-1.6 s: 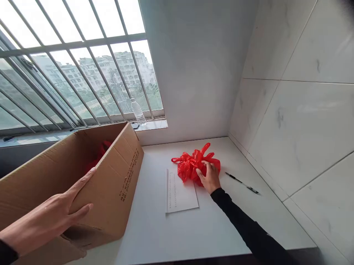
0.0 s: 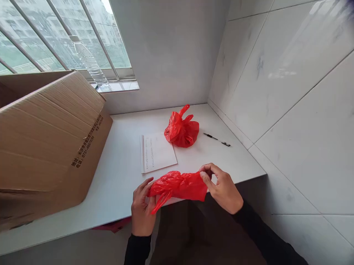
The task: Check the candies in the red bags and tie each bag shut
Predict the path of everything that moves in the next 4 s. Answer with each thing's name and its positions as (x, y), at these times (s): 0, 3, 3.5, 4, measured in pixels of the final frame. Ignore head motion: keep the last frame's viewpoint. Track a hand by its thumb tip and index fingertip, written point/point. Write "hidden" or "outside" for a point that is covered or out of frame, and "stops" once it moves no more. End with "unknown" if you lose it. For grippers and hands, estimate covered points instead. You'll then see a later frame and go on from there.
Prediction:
red plastic candy bag: (177, 187) (169, 194) (166, 196) (166, 195)
left hand: (156, 192)/(158, 180) (145, 206)/(137, 197) (140, 185)/(142, 192) (139, 191)/(142, 192)
right hand: (201, 174)/(198, 177) (186, 186)/(181, 167) (183, 205)/(167, 200) (167, 188)/(163, 192)

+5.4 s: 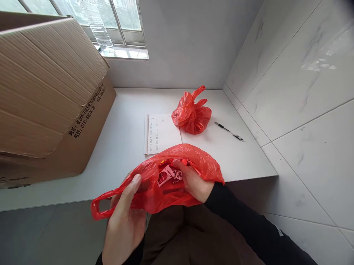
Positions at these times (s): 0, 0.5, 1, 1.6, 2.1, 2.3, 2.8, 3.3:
red plastic candy bag: (166, 179) (173, 179) (184, 178) (208, 172) (189, 182) (179, 181) (186, 182) (176, 171)
left hand: (139, 174)/(140, 177) (150, 178)/(146, 165) unknown

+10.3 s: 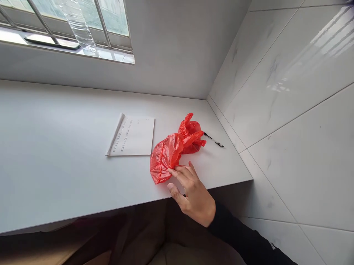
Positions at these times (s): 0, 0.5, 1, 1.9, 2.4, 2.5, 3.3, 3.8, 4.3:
red plastic candy bag: (165, 158) (166, 156) (174, 152) (165, 178) (167, 181) (166, 173) (150, 184) (153, 184) (154, 179)
right hand: (171, 184)/(167, 169) (175, 180)/(171, 166) (188, 162)/(182, 157) (182, 175)/(177, 176) (183, 168)/(182, 164) (194, 160)/(194, 160) (203, 182)/(207, 155) (190, 164)/(192, 170) (186, 141)/(190, 149)

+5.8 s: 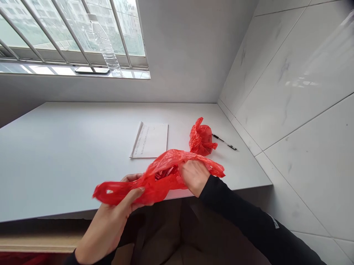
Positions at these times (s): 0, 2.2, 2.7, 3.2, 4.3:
red plastic candy bag: (163, 177) (164, 191) (170, 207) (173, 218) (176, 237)
left hand: (146, 183)/(145, 185) (98, 169)/(109, 198) unknown
right hand: (185, 172)/(179, 171) (244, 185)/(245, 172) unknown

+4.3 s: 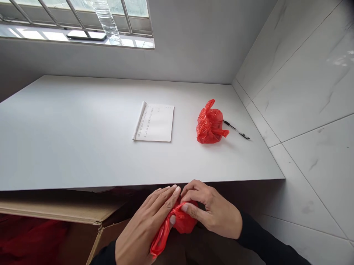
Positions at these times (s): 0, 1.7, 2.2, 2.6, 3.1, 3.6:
red plastic candy bag: (177, 222) outside hidden hidden hidden hidden
red plastic candy bag: (210, 125) (210, 125) (210, 125) (196, 140) (182, 163) (178, 155)
left hand: (170, 216)/(184, 191) outside unknown

